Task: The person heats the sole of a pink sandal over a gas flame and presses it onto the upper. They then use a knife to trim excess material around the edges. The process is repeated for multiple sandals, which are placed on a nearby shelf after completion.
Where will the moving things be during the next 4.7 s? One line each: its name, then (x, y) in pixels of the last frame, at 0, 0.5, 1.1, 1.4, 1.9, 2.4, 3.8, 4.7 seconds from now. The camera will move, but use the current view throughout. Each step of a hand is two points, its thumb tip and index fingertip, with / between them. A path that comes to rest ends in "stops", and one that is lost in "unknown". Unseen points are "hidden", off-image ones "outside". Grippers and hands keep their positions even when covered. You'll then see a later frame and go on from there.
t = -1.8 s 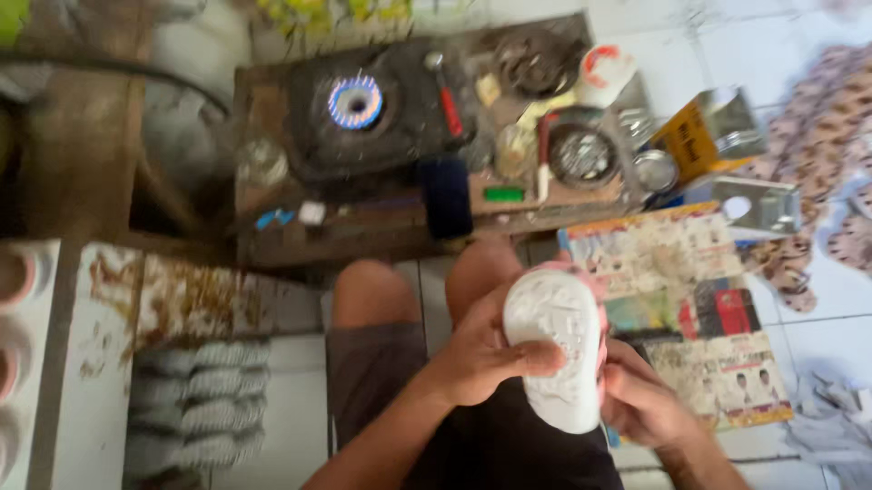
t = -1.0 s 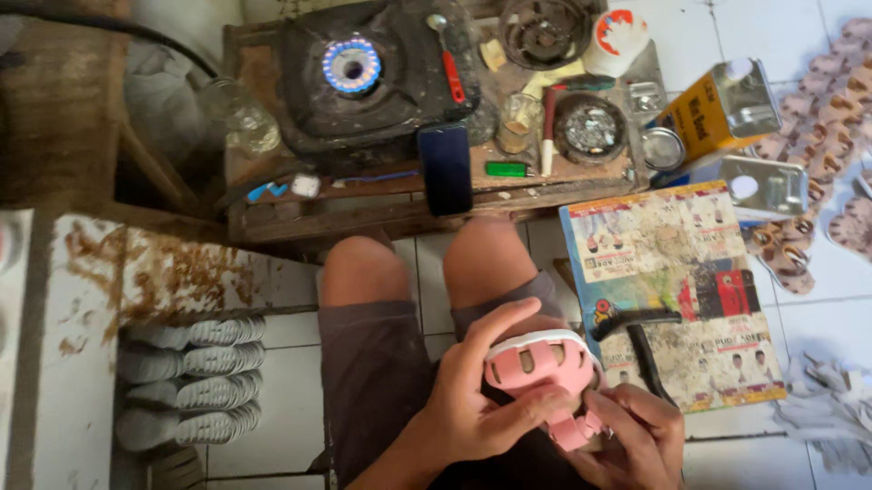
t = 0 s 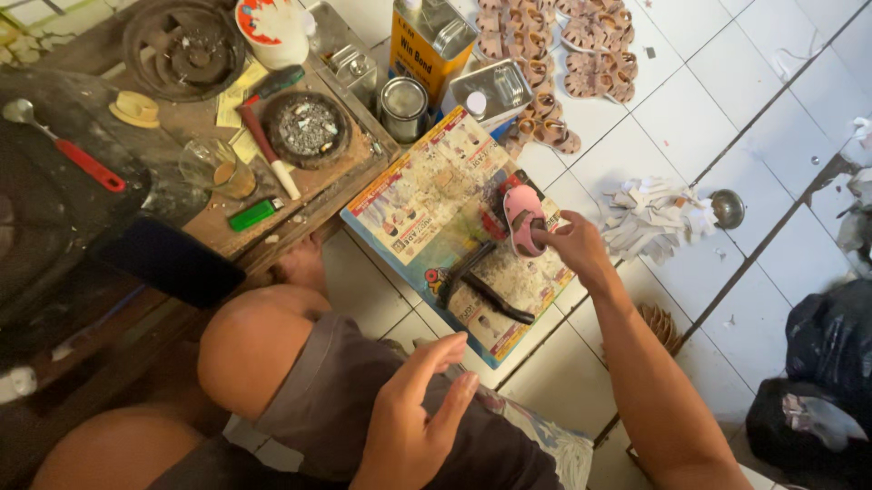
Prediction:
pink sandal with white sole: (525, 220) (503, 165) (340, 264) (337, 298) outside hidden hidden hidden
left hand: (471, 374)/(459, 335) (452, 357)/(445, 320) (315, 287)/(330, 253) (344, 339)/(306, 294) outside unknown
right hand: (532, 235)/(557, 216) (517, 200)/(486, 175) (381, 287)/(354, 296) (314, 319)/(278, 263) (252, 449)/(196, 465) (178, 477)/(153, 482) outside (248, 418)/outside

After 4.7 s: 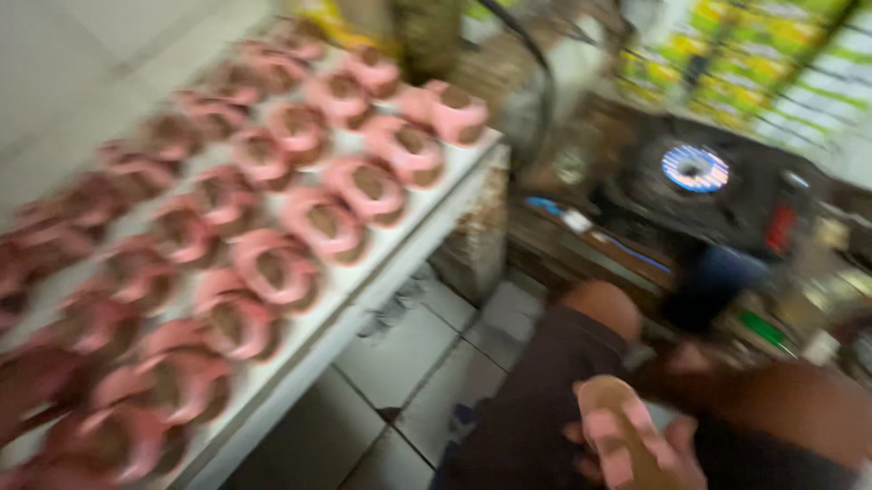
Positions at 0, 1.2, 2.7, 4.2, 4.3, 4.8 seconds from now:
pink sandal upper on a last: (624, 436) (818, 344) (767, 314) (790, 295) (785, 260) (707, 131)
white sandal sole: hidden hidden (693, 120) (688, 158) (692, 158) (677, 290)
left hand: (134, 345)/(97, 330) (520, 328)/(506, 323) (672, 158)/(687, 104) (680, 183)/(674, 123) (684, 186)/(680, 118) (690, 252)/(700, 258)
right hand: (690, 423)/(605, 393) outside/(817, 304) (837, 304)/(765, 274) (852, 268)/(802, 260) (833, 238)/(801, 232) (692, 125)/(723, 123)

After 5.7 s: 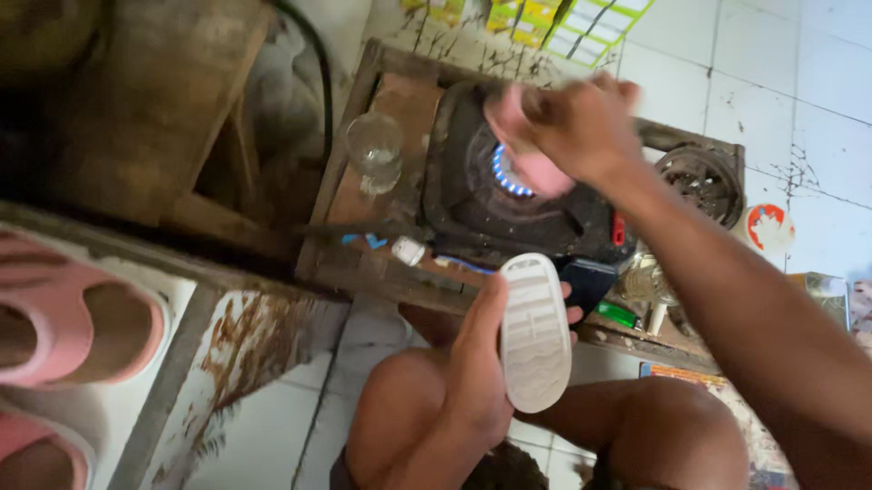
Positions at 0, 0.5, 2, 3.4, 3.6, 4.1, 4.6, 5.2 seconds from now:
pink sandal upper on a last: (527, 143) (590, 225) outside outside outside outside outside outside
white sandal sole: (534, 332) (510, 317) outside outside outside outside outside outside
left hand: (491, 283)/(541, 273) (459, 267)/(509, 237) outside/(546, 448) outside outside outside outside outside
right hand: (512, 123)/(538, 126) (614, 180)/(579, 184) outside outside outside outside outside outside

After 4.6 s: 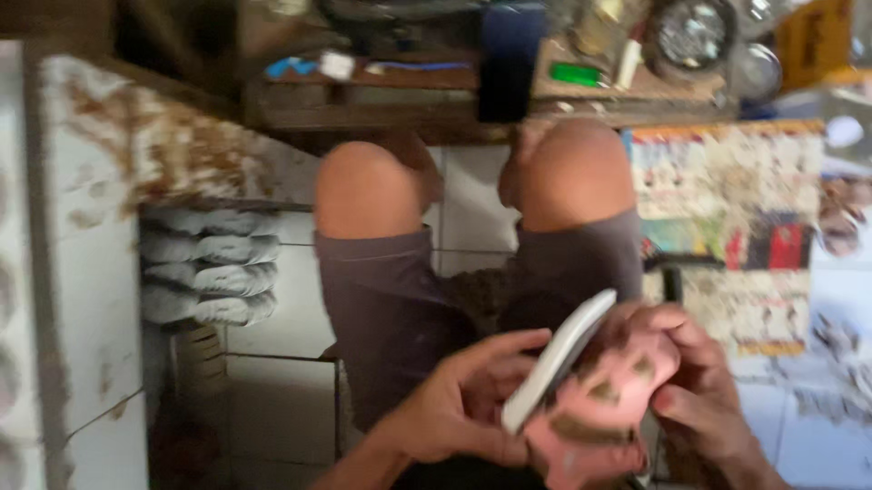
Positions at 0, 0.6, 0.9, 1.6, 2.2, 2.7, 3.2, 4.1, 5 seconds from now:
pink sandal upper on a last: (599, 408) (536, 431) (536, 438) (520, 347) (511, 164) (515, 185) (485, 322) (510, 348) (556, 309)
white sandal sole: (557, 361) (524, 366) (524, 377) (560, 330) (518, 193) (517, 211) (527, 306) (547, 337) (567, 259)
left hand: (516, 450)/(549, 334) (485, 380)/(518, 377) (483, 391)/(517, 388) (512, 359)/(509, 256) (540, 212)/(524, 129) (536, 212)/(521, 156) (460, 302)/(474, 245) (541, 384)/(534, 305) (579, 326)/(551, 232)
right hand: (645, 397)/(623, 328) (545, 425)/(562, 368) (546, 436)/(563, 380) (526, 431)/(505, 356) (544, 205)/(564, 152) (555, 230)/(576, 201) (511, 391)/(528, 303) (563, 338)/(564, 309) (622, 322)/(624, 265)

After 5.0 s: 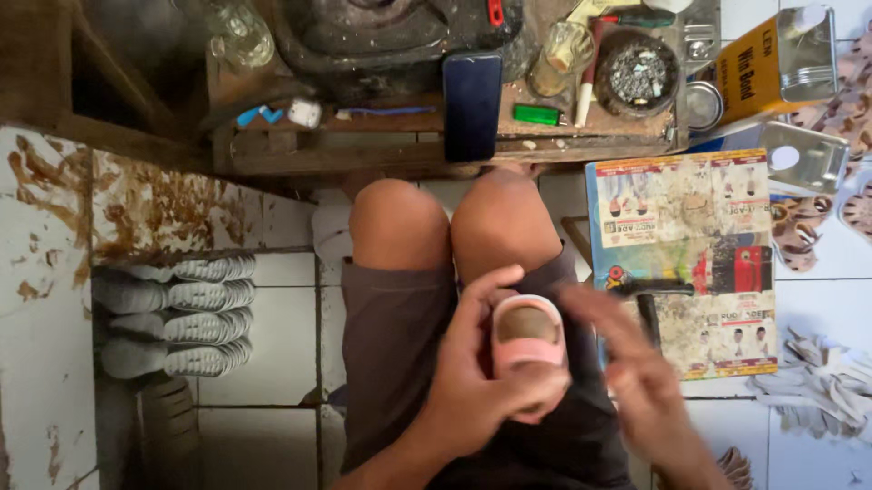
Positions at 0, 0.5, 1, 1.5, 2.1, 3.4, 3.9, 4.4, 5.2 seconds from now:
pink sandal upper on a last: (527, 354) (478, 341) (478, 341) (475, 342) (476, 342) (510, 382) (497, 362) (494, 372) (485, 371)
white sandal sole: (534, 302) (512, 327) (511, 327) (515, 335) (514, 329) (513, 354) (523, 344) (529, 357) (523, 361)
black T-shaped metal tool: (647, 297) (656, 315) (631, 325) (639, 358) (640, 390) (650, 334) (641, 321) (651, 429) (632, 457)
left hand: (550, 371)/(518, 275) (451, 316)/(465, 269) (489, 341)/(494, 290) (454, 324)/(484, 278) (441, 306)/(471, 265) (537, 417)/(511, 360) (516, 384)/(509, 350) (487, 348)/(508, 334) (483, 333)/(495, 320)
right hand: (595, 356)/(593, 299) (630, 307)/(632, 291) (553, 337)/(529, 310) (584, 387)/(550, 363) (593, 413)/(553, 389) (590, 377)/(554, 365) (585, 363)/(543, 345) (585, 443)/(556, 407) (568, 446)/(554, 407)

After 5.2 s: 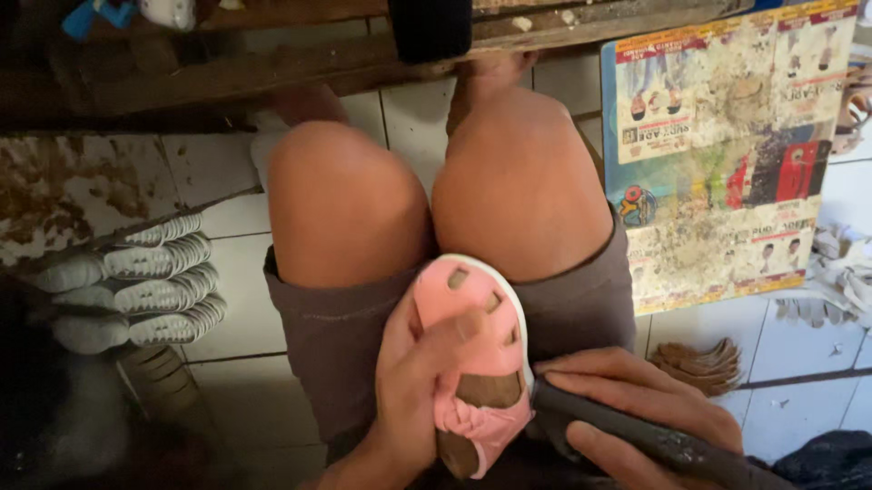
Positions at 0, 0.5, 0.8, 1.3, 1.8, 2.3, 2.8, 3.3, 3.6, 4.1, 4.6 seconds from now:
pink sandal upper on a last: (474, 365) (463, 356) (470, 359) (476, 355) (490, 356) (520, 364) (410, 286) (416, 272) (422, 246) (416, 276) (408, 297)
white sandal sole: (523, 347) (509, 308) (517, 326) (515, 305) (511, 314) (527, 325) (471, 235) (465, 217) (479, 194) (474, 225) (461, 247)
black T-shaped metal tool: (661, 442) (667, 400) (675, 385) (701, 359) (715, 349) (741, 334) (663, 334) (678, 386) (678, 411) (665, 390) (672, 394)
left hand: (467, 317)/(483, 288) (470, 331)/(475, 288) (465, 340)/(476, 291) (486, 350)/(489, 290) (520, 403)/(505, 326) (548, 409)/(516, 307) (434, 274)/(329, 190) (445, 249)/(317, 214) (445, 199)/(393, 191) (449, 262)/(330, 202) (468, 310)/(353, 225)
right hand: (581, 428)/(562, 381) (577, 400)/(553, 356) (591, 391)/(564, 345) (603, 381)/(562, 336) (632, 392)/(572, 345) (661, 384)/(597, 348) (640, 344)/(576, 295) (603, 345)/(580, 286) (588, 354)/(581, 291) (580, 397)/(566, 328) (584, 388)/(551, 335)

